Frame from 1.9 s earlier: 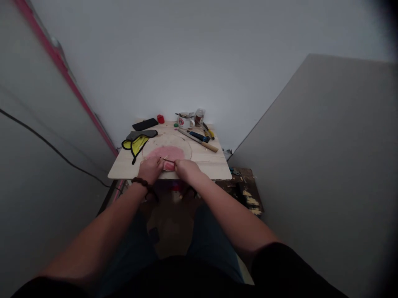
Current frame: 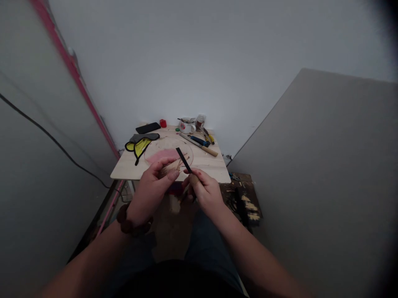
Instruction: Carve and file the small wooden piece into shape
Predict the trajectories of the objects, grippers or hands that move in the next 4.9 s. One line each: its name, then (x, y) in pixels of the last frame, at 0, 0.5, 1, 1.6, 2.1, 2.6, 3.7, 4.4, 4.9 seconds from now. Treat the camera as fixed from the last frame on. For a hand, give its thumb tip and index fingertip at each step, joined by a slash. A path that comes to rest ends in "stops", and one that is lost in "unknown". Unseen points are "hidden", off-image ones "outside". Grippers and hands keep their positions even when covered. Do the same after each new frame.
small wooden piece: (173, 167) (178, 173) (176, 164) (168, 167) (171, 169) (170, 159) (170, 161) (173, 162) (169, 160)
thin flat metal file: (184, 161) (179, 162) (191, 152) (181, 161) (178, 171) (174, 162) (173, 163) (175, 162) (171, 160)
left hand: (180, 169)/(177, 159) (187, 180)/(186, 172) (178, 166)/(182, 165) (176, 167)/(172, 165) (177, 169)/(175, 167) (173, 161)/(172, 160) (170, 163)/(170, 165) stops
right hand: (190, 175)/(182, 176) (189, 175)/(183, 181) (193, 168)/(186, 173) (190, 177)/(184, 168) (186, 189)/(179, 170) (177, 172)/(176, 157) (175, 170)/(177, 171) (175, 166)/(177, 168) (175, 165)/(176, 167)

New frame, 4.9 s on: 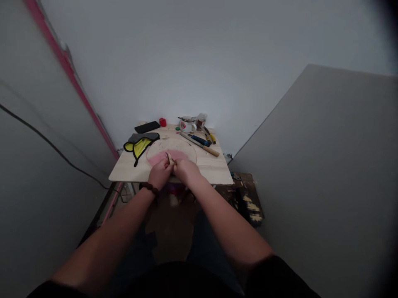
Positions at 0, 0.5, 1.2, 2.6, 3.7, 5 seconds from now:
small wooden piece: (171, 161) (174, 164) hidden (186, 193) (186, 202) (166, 187)
thin flat metal file: (173, 162) (178, 165) (181, 163) (196, 164) stops
right hand: (177, 167)/(178, 169) (176, 168)/(178, 170) (187, 171)/(185, 173) (186, 197)/(185, 201) (188, 210)/(183, 207) unknown

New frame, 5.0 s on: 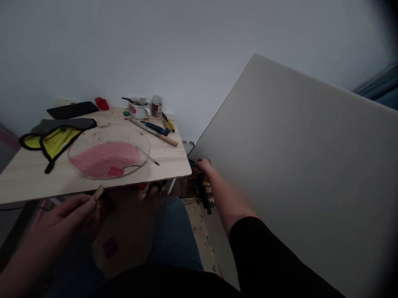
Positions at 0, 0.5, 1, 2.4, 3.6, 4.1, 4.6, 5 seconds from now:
small wooden piece: (97, 197) hidden hidden (97, 199) (96, 205) (85, 219) (91, 215) (99, 208)
blue-handled pliers: hidden hidden (201, 154) (147, 195) (148, 199) (142, 208) (144, 205) (146, 204)

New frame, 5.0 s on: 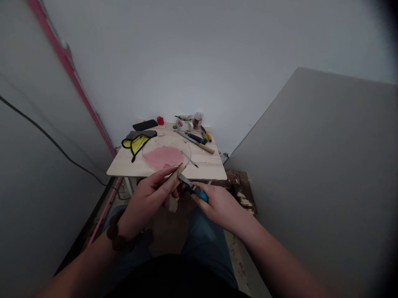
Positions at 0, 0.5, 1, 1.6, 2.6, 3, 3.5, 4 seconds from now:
right hand: (193, 197)/(186, 188) (194, 196)/(186, 184) (194, 196)/(189, 192) (189, 197)/(193, 197) (187, 198)/(189, 198) (187, 197)/(189, 198) (188, 198)/(192, 199) (185, 200)/(191, 201)

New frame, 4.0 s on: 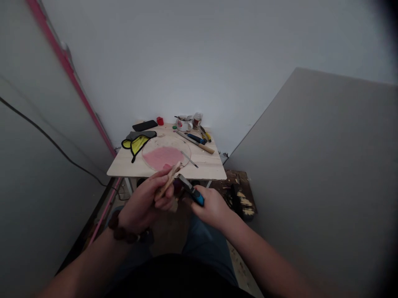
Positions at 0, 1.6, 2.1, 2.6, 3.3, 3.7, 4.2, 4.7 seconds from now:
small wooden piece: (169, 181) hidden hidden (166, 175) (159, 174) (158, 176) (153, 180) (159, 183)
blue-handled pliers: (192, 190) (231, 172) hidden hidden hidden hidden hidden (231, 191)
blue and black utility knife: (196, 138) (196, 138) (196, 138) (195, 136) (205, 143) (202, 179) (198, 183) (193, 196)
right hand: (185, 200)/(191, 202) (228, 172)/(230, 170) (226, 168)/(228, 166) (199, 141)/(200, 141) (204, 152)/(205, 149) (205, 185)/(200, 175) (204, 189)/(199, 180) (201, 194)/(199, 190)

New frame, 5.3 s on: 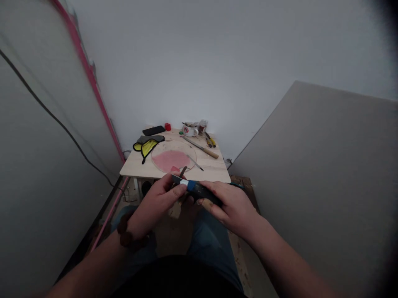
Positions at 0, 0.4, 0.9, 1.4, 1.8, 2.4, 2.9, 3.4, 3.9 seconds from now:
small wooden piece: (181, 175) (181, 175) (178, 180) (183, 177) (187, 179) (188, 177) (183, 187) (184, 186) (193, 185)
blue and black utility knife: (199, 191) (198, 190) (210, 169) (199, 191) (202, 190) (202, 191) (239, 167) (218, 171) (204, 167)
left hand: (187, 184)/(186, 185) (187, 184)/(186, 185) (185, 185)/(181, 190) (183, 189)/(178, 198) (187, 192)/(185, 198) (188, 190)/(187, 192) (187, 196)/(192, 186) (187, 195)/(188, 195) (190, 193)/(191, 195)
right hand: (202, 202)/(195, 186) (202, 201)/(196, 185) (216, 179)/(213, 167) (202, 201)/(196, 185) (206, 201)/(199, 185) (208, 200)/(201, 184) (233, 173)/(228, 165) (221, 181)/(217, 171) (197, 183)/(198, 176)

